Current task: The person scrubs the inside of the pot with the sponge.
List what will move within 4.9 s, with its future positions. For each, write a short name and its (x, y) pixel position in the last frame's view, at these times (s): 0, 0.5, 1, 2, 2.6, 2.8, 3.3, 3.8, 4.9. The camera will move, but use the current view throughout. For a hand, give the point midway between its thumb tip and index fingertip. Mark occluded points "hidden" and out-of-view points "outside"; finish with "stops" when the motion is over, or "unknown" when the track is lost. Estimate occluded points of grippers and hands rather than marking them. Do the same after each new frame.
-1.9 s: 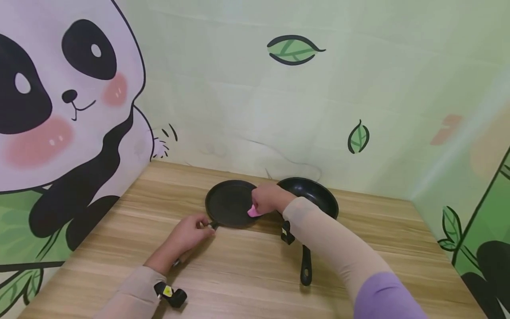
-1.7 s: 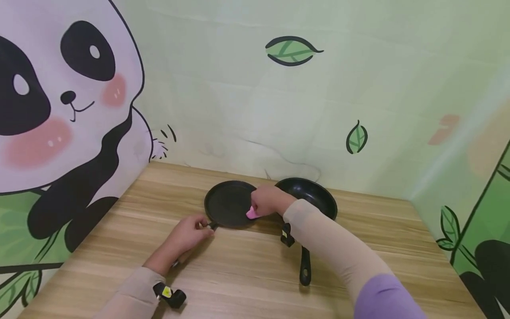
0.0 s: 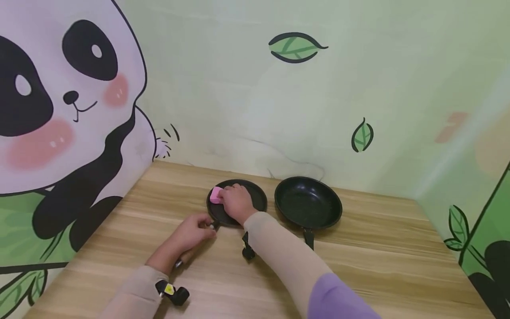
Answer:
pink sponge: (216, 195) (219, 208) (227, 203) (234, 210) (235, 189) (233, 189) (221, 193) (220, 212) (236, 196)
right hand: (219, 195) (224, 208) (232, 202) (238, 209) (238, 191) (236, 190) (225, 194) (225, 213) (241, 197)

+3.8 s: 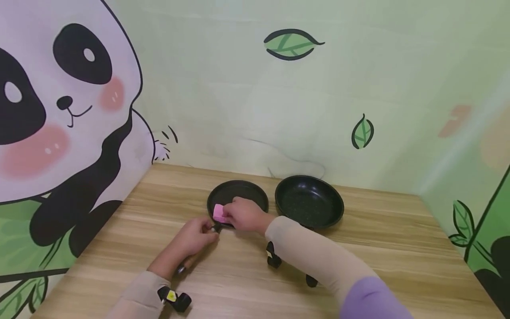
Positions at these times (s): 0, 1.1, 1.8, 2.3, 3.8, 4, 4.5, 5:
pink sponge: (220, 213) (236, 197) (239, 190) (281, 170) (341, 170) (349, 175) (353, 182) (345, 181)
flat black pan with wooden handle: (237, 204) (237, 204) (236, 202) (228, 196) (217, 194) stops
left hand: (216, 229) (217, 228) (219, 227) (218, 220) (265, 207) (279, 213) (306, 231) (306, 234)
right hand: (225, 214) (241, 197) (241, 193) (279, 175) (335, 175) (342, 179) (345, 184) (336, 183)

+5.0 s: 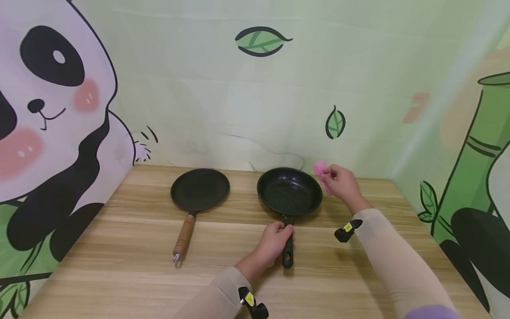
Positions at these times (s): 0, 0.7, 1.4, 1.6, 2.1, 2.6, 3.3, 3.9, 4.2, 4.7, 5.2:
pink sponge: (322, 171) (290, 177) (268, 185) (265, 188) (260, 200) (259, 202) (268, 188) (264, 191) (264, 197) (271, 209) (283, 210)
deep black frying pan: (289, 192) (280, 194) (282, 194) (282, 194) (281, 194) (280, 193) (281, 194) (282, 194) (282, 194) (276, 193) (272, 192)
left hand: (286, 223) (279, 226) (278, 225) (277, 225) (276, 225) (277, 226) (275, 226) (275, 225) (274, 225) (270, 223) (267, 221)
right hand: (314, 173) (285, 173) (262, 177) (258, 180) (256, 197) (257, 197) (261, 180) (256, 186) (257, 194) (266, 205) (279, 206)

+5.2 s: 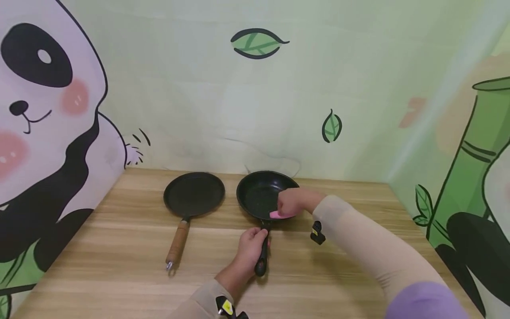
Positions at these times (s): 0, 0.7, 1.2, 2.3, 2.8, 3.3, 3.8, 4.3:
pink sponge: (279, 214) (288, 198) (284, 184) (269, 213) (253, 205) (290, 209) (286, 189) (273, 179)
right hand: (275, 210) (285, 194) (282, 184) (261, 207) (248, 199) (284, 205) (281, 188) (269, 179)

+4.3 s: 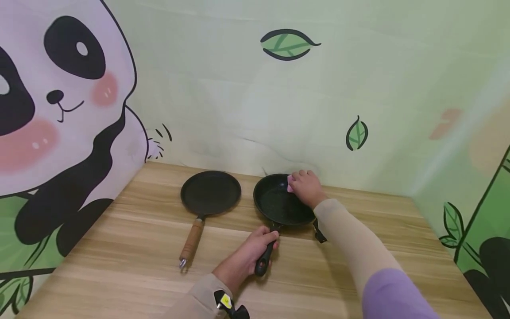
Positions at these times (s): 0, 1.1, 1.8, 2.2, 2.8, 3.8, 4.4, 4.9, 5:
pink sponge: (290, 183) (284, 182) (302, 198) (299, 218) (279, 215) (277, 187) (276, 212) (296, 219) (299, 218)
right hand: (286, 183) (282, 182) (298, 197) (296, 213) (269, 208) (271, 182) (265, 206) (286, 214) (290, 214)

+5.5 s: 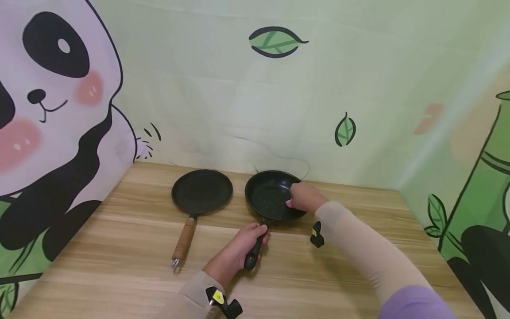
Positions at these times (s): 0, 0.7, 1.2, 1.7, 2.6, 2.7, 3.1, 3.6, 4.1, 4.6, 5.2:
pink sponge: (289, 203) (283, 191) (279, 188) (269, 202) (266, 190) (267, 188) (260, 198) (256, 198) (260, 188) (261, 205) (266, 188)
right hand: (285, 199) (280, 190) (275, 188) (266, 199) (261, 190) (261, 187) (256, 197) (252, 196) (255, 188) (257, 203) (262, 188)

